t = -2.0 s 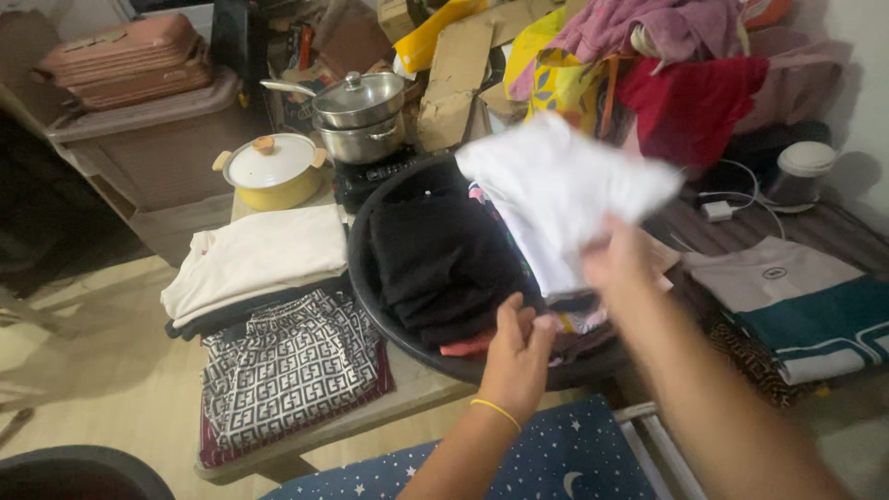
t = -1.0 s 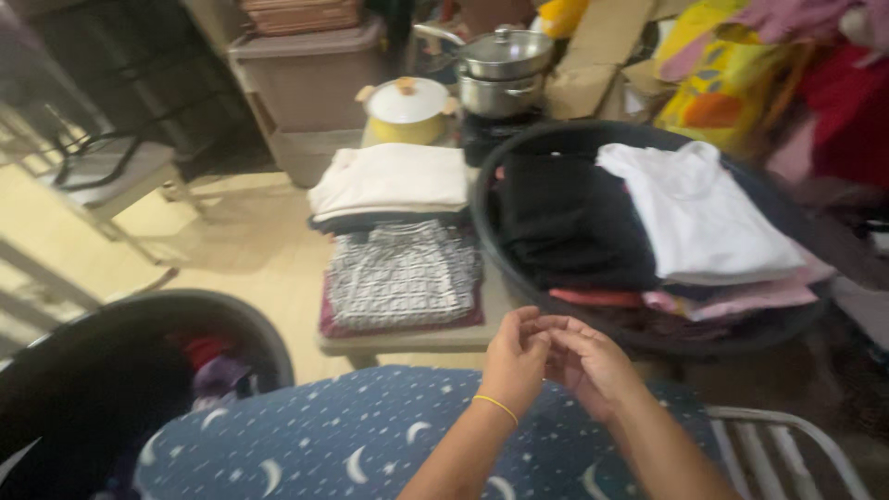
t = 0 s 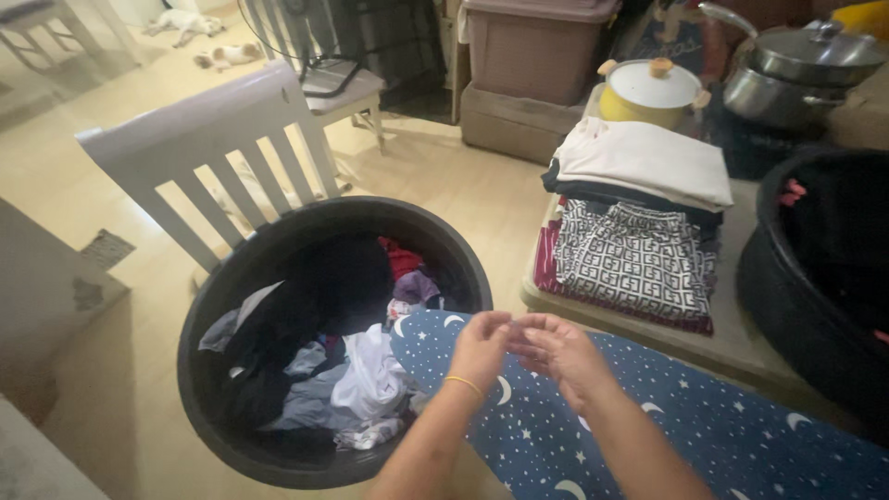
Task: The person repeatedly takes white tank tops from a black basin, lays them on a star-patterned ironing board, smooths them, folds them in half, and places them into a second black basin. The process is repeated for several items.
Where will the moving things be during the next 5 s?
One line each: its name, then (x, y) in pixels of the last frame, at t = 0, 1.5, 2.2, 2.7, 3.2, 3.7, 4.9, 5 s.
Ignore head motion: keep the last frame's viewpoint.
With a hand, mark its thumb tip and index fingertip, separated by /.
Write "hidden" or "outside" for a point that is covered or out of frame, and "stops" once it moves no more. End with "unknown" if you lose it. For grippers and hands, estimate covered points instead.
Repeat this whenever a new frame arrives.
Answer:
white tank top: (371, 376) (379, 301) (695, 359) (737, 447) (720, 440) (734, 466) (733, 428) (730, 423)
left hand: (505, 326)/(507, 316) (369, 290)/(374, 287) (614, 369)/(638, 357) (643, 421)/(653, 402) (616, 397)/(629, 396) (644, 374)/(668, 408) (658, 375)/(707, 393) (650, 367)/(703, 390)
right hand: (529, 331)/(518, 326) (431, 299)/(430, 298) (775, 391)/(770, 358) (777, 474)/(789, 464) (775, 461)/(760, 453) (846, 476)/(830, 473) (781, 440)/(774, 422) (751, 444)/(760, 414)

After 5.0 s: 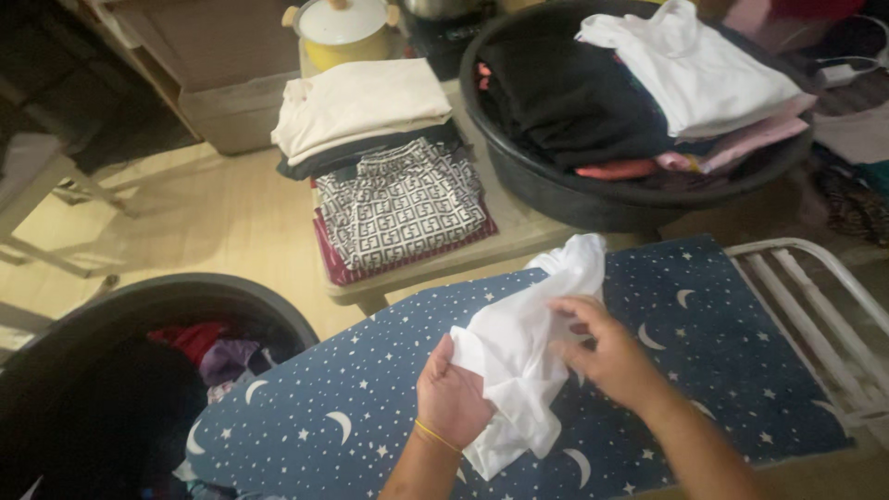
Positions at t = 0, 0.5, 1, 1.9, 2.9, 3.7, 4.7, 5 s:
white tank top: (525, 353) (527, 357) (528, 360) (528, 360) (552, 367) (506, 350) (501, 321) (496, 328)
left hand: (448, 337)/(499, 328) (481, 357)/(492, 366) (439, 357)/(469, 350) (480, 359)/(480, 317) (515, 344)/(518, 346) (421, 342)/(432, 324) (368, 296)/(364, 282) (365, 312)/(353, 307)
right hand: (557, 344)/(554, 312) (571, 326)/(572, 332) (558, 335)/(560, 337) (527, 364)/(527, 335) (635, 325)/(582, 331) (581, 253)/(582, 246) (650, 242)/(640, 211) (649, 223)/(645, 209)

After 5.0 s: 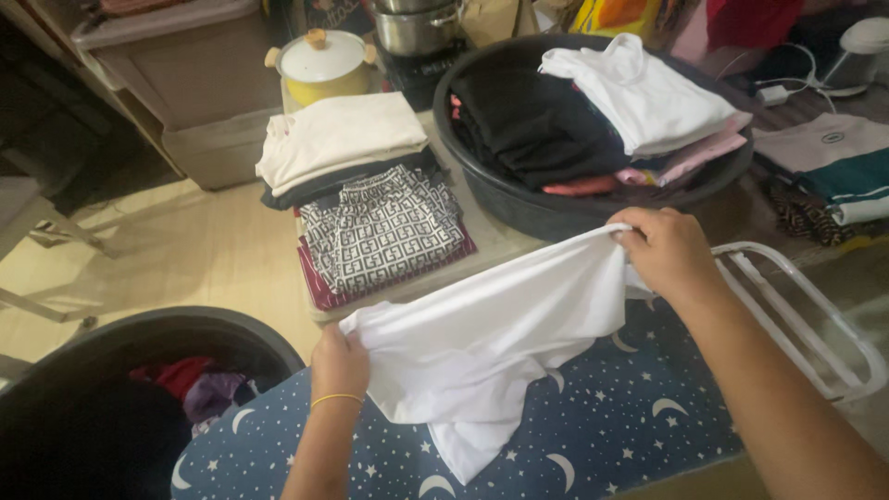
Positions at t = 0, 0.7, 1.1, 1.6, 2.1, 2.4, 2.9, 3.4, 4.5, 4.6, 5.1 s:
white tank top: (479, 340) (561, 236) (512, 274) (505, 374) (506, 375) (499, 375) (507, 378) (496, 379) (505, 347) stops
left hand: (353, 331)/(342, 327) (211, 211)/(52, 81) (232, 191)/(192, 163) (458, 384)/(413, 340) (462, 402)/(431, 353) (460, 404)/(428, 354) outside/(425, 465) (325, 428)/(337, 428) (346, 425)/(343, 414) (340, 431)/(315, 422) (298, 444)/(296, 447)
right hand: (615, 234)/(610, 221) outside (799, 155)/(824, 133) (581, 303)/(579, 279) (692, 283)/(696, 271) (634, 320)/(631, 293) (607, 375)/(599, 336) (613, 347)/(598, 343) (559, 368)/(571, 382) (551, 376)/(570, 378) (610, 352)/(614, 352)

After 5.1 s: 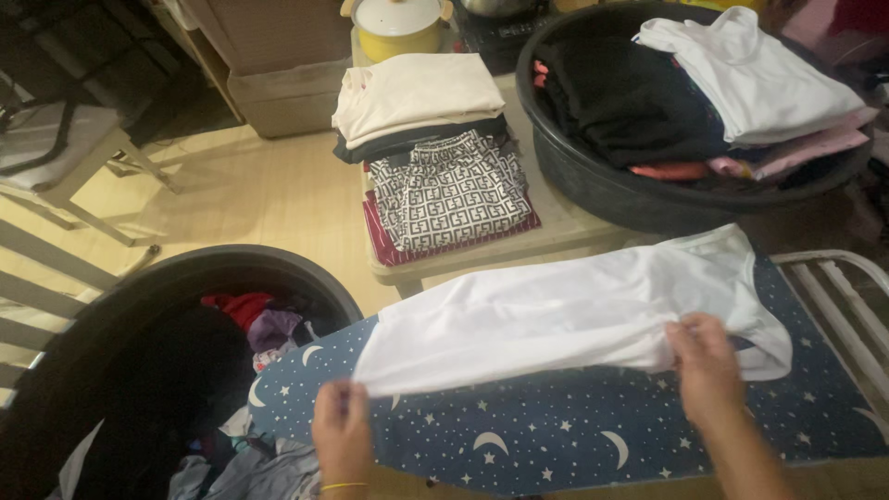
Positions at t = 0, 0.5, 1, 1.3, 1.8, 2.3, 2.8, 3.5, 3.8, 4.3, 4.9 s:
white tank top: (569, 314) (534, 275) (531, 214) (522, 246) (528, 342) (517, 362) (515, 357) (505, 359) (536, 344) stops
left hand: (359, 385)/(355, 387) (355, 258)/(344, 227) (332, 184)/(335, 184) (323, 276)/(325, 272) (385, 457)/(396, 438) (378, 478)/(385, 468) (586, 420)/(587, 368) (610, 411)/(603, 355) (609, 411)/(601, 353) (624, 444)/(616, 371) (622, 443)/(619, 378)
right hand: (674, 336)/(676, 337) (673, 231)/(670, 204) (717, 133)/(712, 130) (721, 195)/(710, 186) (656, 383)/(644, 364) (650, 441)/(635, 432) (707, 317)/(716, 295) (626, 314)/(619, 295) (791, 316)/(783, 302) (761, 359)/(768, 358) (690, 248)/(695, 250)

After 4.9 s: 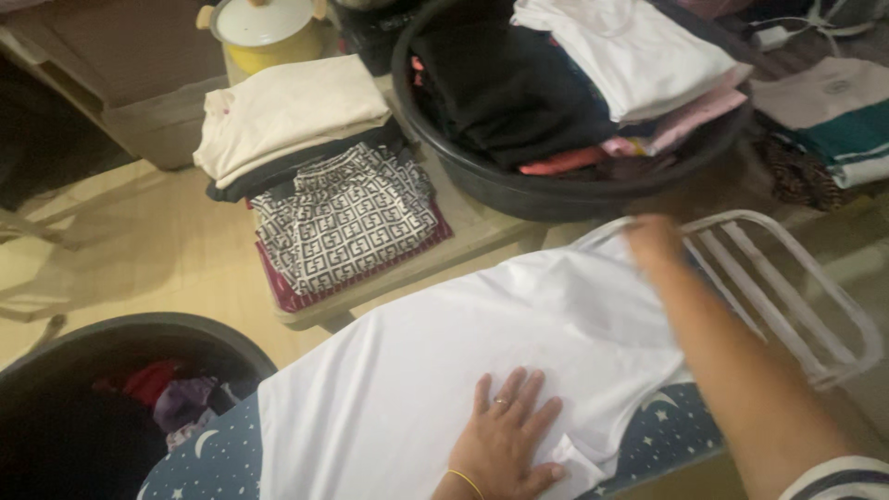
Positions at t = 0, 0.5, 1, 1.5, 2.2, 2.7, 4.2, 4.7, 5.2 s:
white tank top: (472, 372) (469, 374) (479, 380) (497, 373) (500, 350) (509, 381) (509, 377) (502, 382) (513, 370)
left hand: (562, 474)/(553, 399) (563, 475)/(539, 389) outside/(527, 459) outside (313, 450)/(310, 433) (318, 494)/(320, 470) outside/(276, 488) (407, 459)/(370, 406) (306, 374)/(260, 374)
right hand: (618, 232)/(624, 232) (589, 317)/(592, 304) (617, 459)/(615, 447) (614, 389)/(612, 370) (591, 352)/(586, 332) (607, 376)/(603, 350) (625, 397)/(606, 338) (528, 383)/(525, 376) (520, 266)/(532, 254)

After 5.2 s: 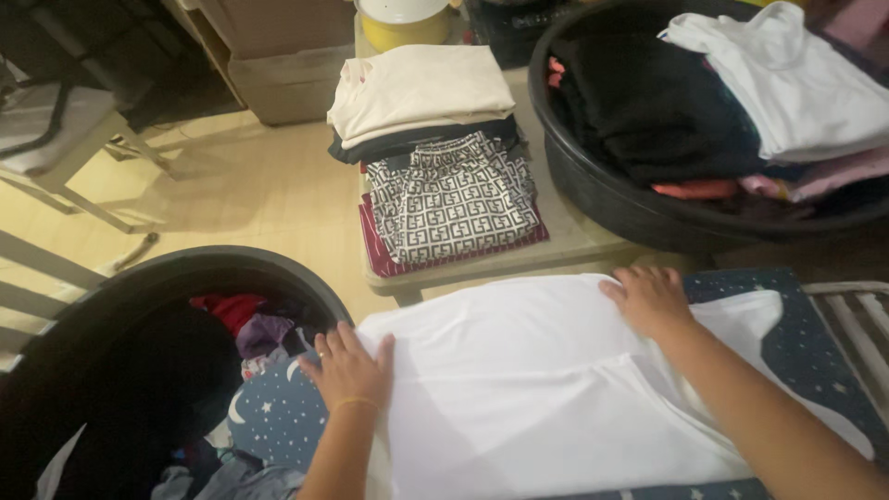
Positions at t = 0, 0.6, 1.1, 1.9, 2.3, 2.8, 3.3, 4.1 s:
white tank top: (583, 386) (557, 374) (575, 409) (581, 422) (580, 421) (573, 425) (566, 425) (566, 421)
left hand: (386, 342)/(343, 332) (386, 293)/(376, 275) (352, 438)/(363, 429) (383, 379)/(375, 377) (359, 372)/(359, 376) (383, 431)/(356, 427) (340, 457)/(338, 451) (490, 470)/(487, 407)
right hand: (604, 286)/(617, 277) (601, 276)/(591, 253) (664, 402)/(652, 383) (575, 387)/(568, 385) (574, 385)/(566, 381) (577, 384)/(569, 380) (577, 383)/(570, 378) (567, 379)/(563, 374)

